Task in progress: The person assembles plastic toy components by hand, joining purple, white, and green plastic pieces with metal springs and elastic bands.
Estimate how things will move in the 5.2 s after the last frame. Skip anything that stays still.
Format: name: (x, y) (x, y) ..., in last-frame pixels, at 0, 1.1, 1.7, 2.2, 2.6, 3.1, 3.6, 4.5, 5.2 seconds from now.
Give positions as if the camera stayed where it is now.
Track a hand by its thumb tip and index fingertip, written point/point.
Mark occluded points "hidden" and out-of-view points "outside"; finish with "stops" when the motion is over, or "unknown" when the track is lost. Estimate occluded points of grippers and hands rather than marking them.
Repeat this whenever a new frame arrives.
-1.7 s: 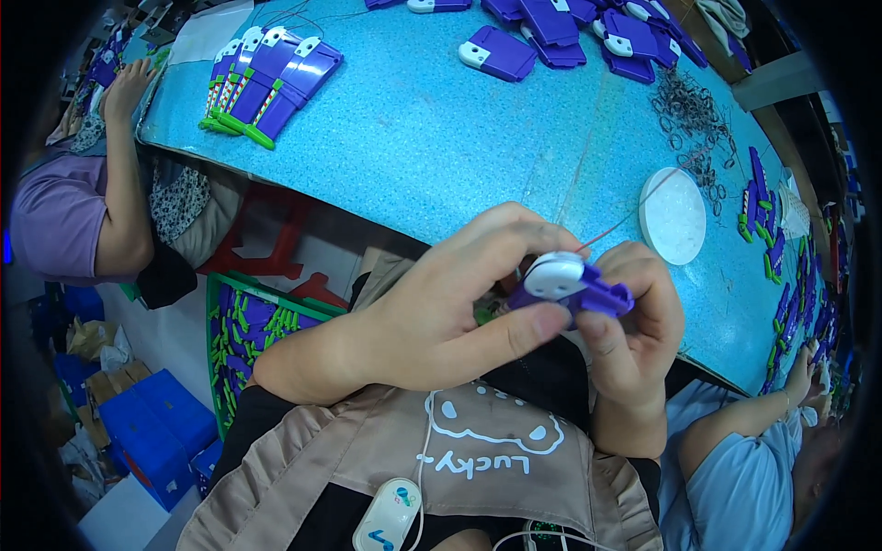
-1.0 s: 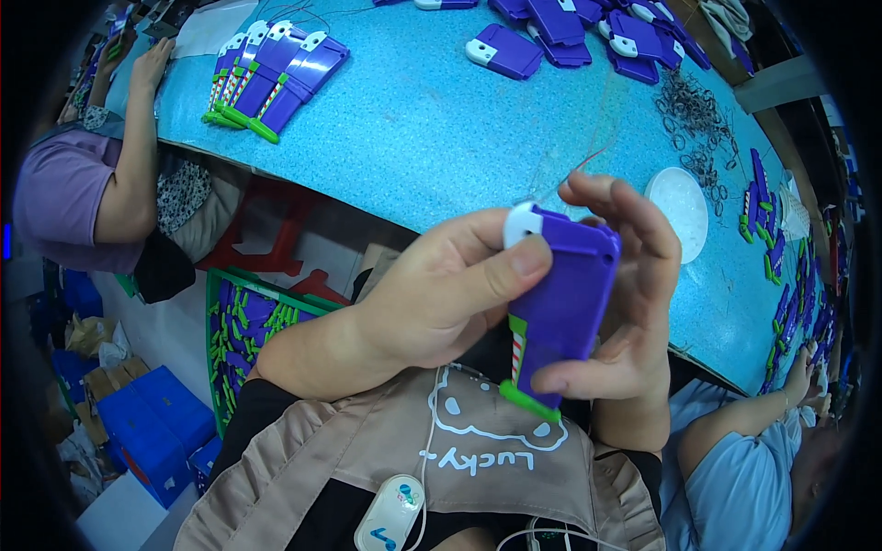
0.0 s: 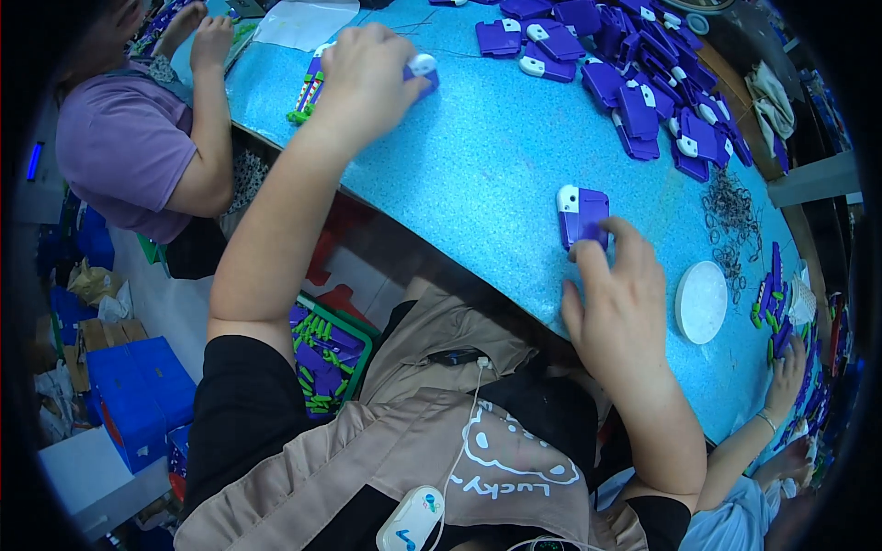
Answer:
assembled purple toy with green tip: (418, 80) (414, 111) stops
purple and white lower shell half: (584, 220) (558, 265) (629, 304) (642, 442) (634, 370) (637, 373) (636, 343) (605, 313) (618, 322)
purple and white upper shell half: (584, 216) (620, 267) stops
striped purple and green wired piece: hidden (767, 309) (592, 368) (584, 431) (584, 388) (588, 390) (581, 367) (559, 355) (572, 363)
left hand: (418, 79)/(412, 54) (573, 257)/(577, 210) (628, 320)/(632, 322) (599, 465)/(616, 444) (612, 404)/(621, 380) (612, 407)/(627, 380) (613, 388)/(623, 371) (601, 347)/(605, 325) (610, 358)/(614, 335)
right hand: (588, 280)/(589, 257) (751, 321)/(767, 306) (640, 378)/(673, 339) (686, 316)/(694, 297) (667, 357)/(690, 358) (661, 364)/(676, 356) (683, 343)/(699, 328) (745, 313)/(743, 317) (748, 330)/(743, 330)

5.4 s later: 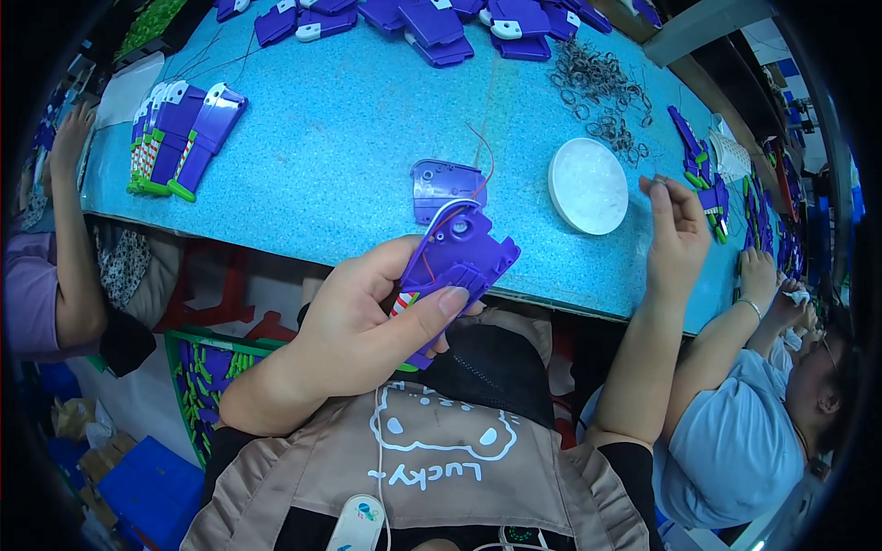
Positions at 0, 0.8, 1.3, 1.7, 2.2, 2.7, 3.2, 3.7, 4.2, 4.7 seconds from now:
purple and white lower shell half: (463, 252) (491, 269) (483, 287) (425, 232) (430, 211) (421, 240) (437, 310) (418, 268) (389, 241) (428, 278)
purple and white upper shell half: (448, 187) (448, 187) (448, 187) (448, 187) (466, 249) (445, 260) (443, 321) (433, 284) (401, 250) (441, 281)
striped purple and green wired piece: (418, 317) (453, 311) (446, 318) (394, 301) (386, 306) (377, 311) (394, 310) (410, 309) (428, 308) (439, 381)
metal torsion spring: (653, 182) (531, 239) (491, 262) (420, 203) (442, 192) hidden hidden hidden hidden hidden
left hand: (458, 298)/(466, 268) (483, 312)/(487, 302) (475, 333)/(483, 316) (418, 278)/(429, 255) (415, 291)/(431, 220) (425, 306)/(423, 279) (423, 353)/(416, 309) (383, 315)/(408, 266) (345, 252)/(377, 219) (373, 257)/(433, 239)
right hand: (658, 186)/(654, 181) (522, 248)/(536, 224) (502, 255)/(506, 207) (474, 210)/(477, 150) (489, 260)/(513, 222) (461, 320)/(493, 204) (435, 351)/(453, 315) (425, 331)/(443, 288) (424, 333)/(432, 265) (415, 369)/(437, 191)

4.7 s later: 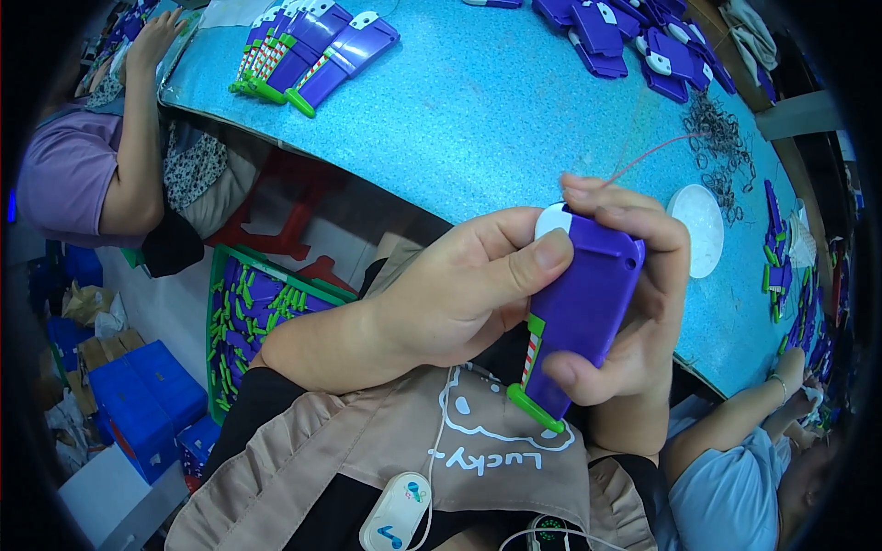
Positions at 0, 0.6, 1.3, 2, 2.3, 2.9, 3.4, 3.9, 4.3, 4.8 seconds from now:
purple and white lower shell half: (587, 269) (379, 45) (358, 46) (341, 42) stops
purple and white upper shell half: (587, 275) (381, 43) (359, 46) (341, 40) stops
striped purple and green wired piece: (551, 369) (343, 119) (314, 99) (298, 86) stops
pile of purple and white shells: (637, 37) (637, 37) outside outside outside (614, 13) stops
purple and white lower shell half: hidden hidden hidden (461, 81) (512, 104) (572, 225) (524, 192) (565, 225) (618, 186) (611, 411)
purple and white upper shell half: hidden hidden hidden (460, 78) (512, 100) (577, 227) (614, 192) stops
striped purple and green wired piece: hidden hidden hidden hidden hidden hidden hidden (748, 203) (657, 264) (512, 436)
left hand: (543, 232)/(586, 235) (394, 30)/(380, 26) (360, 49)/(321, 2) (453, 115)/(455, 32) (507, 131)/(507, 69) (582, 294)/(569, 183) (523, 202)/(526, 163) (557, 240)/(561, 189) (598, 225)/(620, 201) (587, 425)/(602, 428)
right hand: (536, 351)/(618, 195) (508, 74)/(536, 1) outside outside outside (567, 293)/(605, 245) (744, 190)/(761, 176) (752, 209)/(757, 203) (671, 283)/(665, 285) (599, 312)/(600, 280)

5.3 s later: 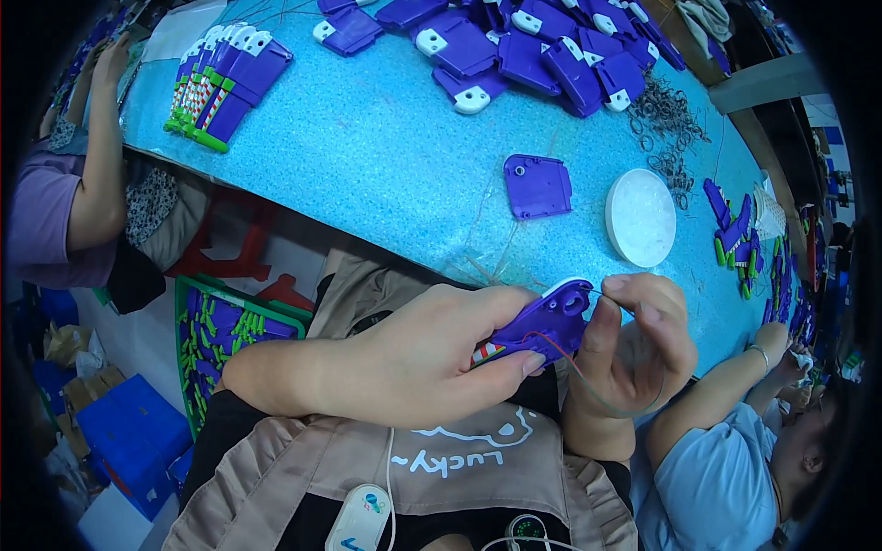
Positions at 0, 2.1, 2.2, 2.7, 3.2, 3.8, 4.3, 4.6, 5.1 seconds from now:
purple and white lower shell half: (551, 321) (494, 236) (501, 239) (563, 278) (551, 313) (547, 292) (491, 213) (526, 237) (530, 229)
purple and white upper shell half: (537, 187) (537, 187) (537, 187) (537, 187) (537, 187) (537, 187) (505, 291) (505, 321) (525, 268)
striped purple and green wired piece: (493, 351) (445, 306) (450, 309) (505, 317) (495, 334) (479, 327) (438, 282) (442, 288) (448, 298)
metal torsion spring: hidden (712, 187) (700, 193) (621, 282) (570, 285) (565, 280) (491, 174) (536, 223) hidden
left hand: (533, 369)/(543, 335) (498, 280)/(508, 250) (500, 286)/(511, 256) (549, 318)/(556, 290) (534, 350)/(545, 334) (518, 340)/(529, 329) (479, 265)/(493, 246) (472, 300)/(501, 242) (488, 317)/(520, 248)
right hand: (591, 302)/(638, 305) (721, 177)/(716, 182) (711, 186)/(704, 192) (635, 270)/(636, 265) (579, 275)/(581, 234) (530, 295)/(540, 203) (520, 310)/(515, 263) (531, 341)/(503, 259) (558, 278)/(594, 251)

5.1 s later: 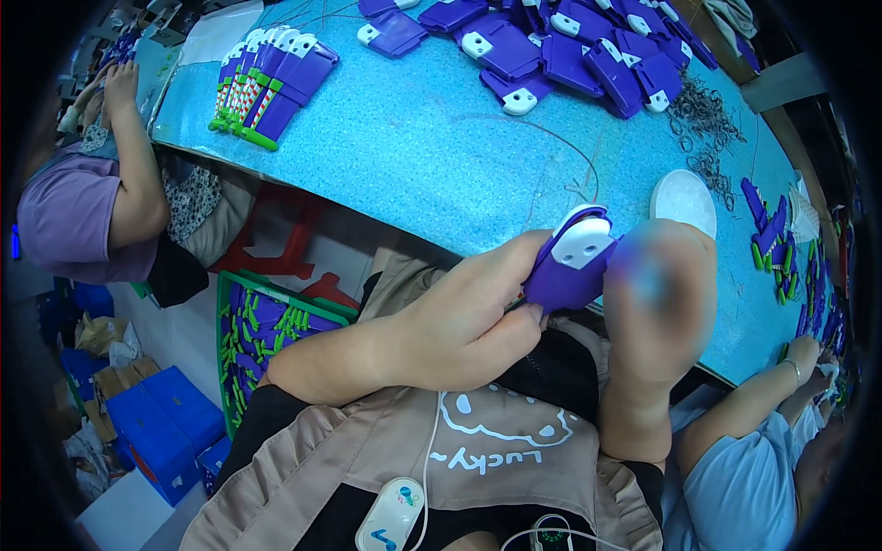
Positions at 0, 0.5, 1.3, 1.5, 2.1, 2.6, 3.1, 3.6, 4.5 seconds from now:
purple and white lower shell half: (579, 227) (581, 274) (570, 263) (577, 284) (329, 64) (344, 78) stops
purple and white upper shell half: (575, 264) (578, 286) (573, 270) (577, 290) (329, 61) (344, 77) stops
striped purple and green wired piece: (502, 293) (507, 303) (563, 359) (552, 389) (293, 125) (308, 129) stops
purple and white lower shell half: (517, 91) (517, 91) (517, 91) (517, 91) (515, 132) (532, 196) (542, 238) (522, 243) (521, 219)
purple and white upper shell half: (517, 88) (517, 88) (517, 88) (517, 88) (515, 128) (532, 188) (534, 227) (549, 188) (607, 201)
striped purple and green wired piece: hidden hidden hidden hidden hidden (764, 235) (764, 235) (764, 235) (737, 251)
left hand: (538, 313)/(569, 246) (579, 304)/(585, 254) (550, 261)/(586, 235) (549, 256)/(585, 260) (323, 49)/(306, 25) (499, 247)/(519, 171) (561, 282)/(534, 179) (532, 256)/(530, 202) (496, 211)/(521, 166)
right hand: (606, 275)/(640, 248) (591, 315)/(610, 289) (545, 386)/(628, 219) (536, 414)/(607, 214) (485, 222)/(509, 141) (522, 221)/(545, 178) (556, 300)/(577, 238) (573, 215)/(588, 203) (737, 272)/(751, 276)

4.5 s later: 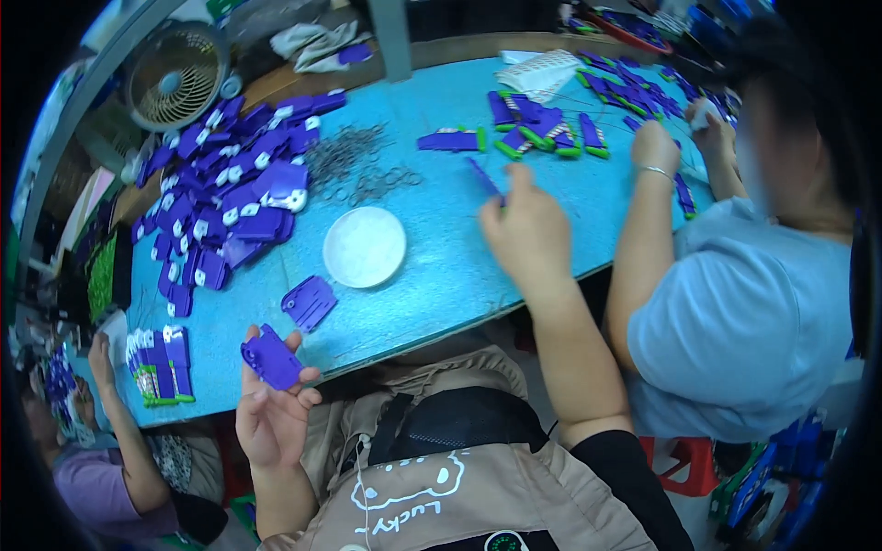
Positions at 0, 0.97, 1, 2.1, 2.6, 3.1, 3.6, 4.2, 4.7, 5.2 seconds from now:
purple and white lower shell half: (271, 358) (227, 330) (225, 334) (214, 343) (237, 385) (290, 388) (271, 383) (273, 386) (241, 388) (258, 370)
striped purple and green wired piece: (488, 185) (303, 332) (301, 337) (287, 378) (282, 445) (322, 423) (318, 417) (322, 417) (294, 421) (293, 408)
left hand: (238, 371)/(254, 330) (260, 360)/(282, 322) (259, 362)/(280, 323) (283, 396)/(276, 313) (285, 417)/(327, 404) (354, 434)/(356, 410) (334, 415)/(342, 399) (338, 418)/(342, 403) (303, 417)/(318, 403) (314, 403)/(317, 381)
right hand: (498, 199)/(518, 183) (322, 358)/(317, 329) (320, 362)/(313, 334) (344, 385)/(303, 382) (328, 370)/(307, 349) (339, 313)/(334, 297) (337, 358)/(324, 350) (338, 357)/(318, 334) (319, 325)/(297, 300) (302, 297)/(300, 238)

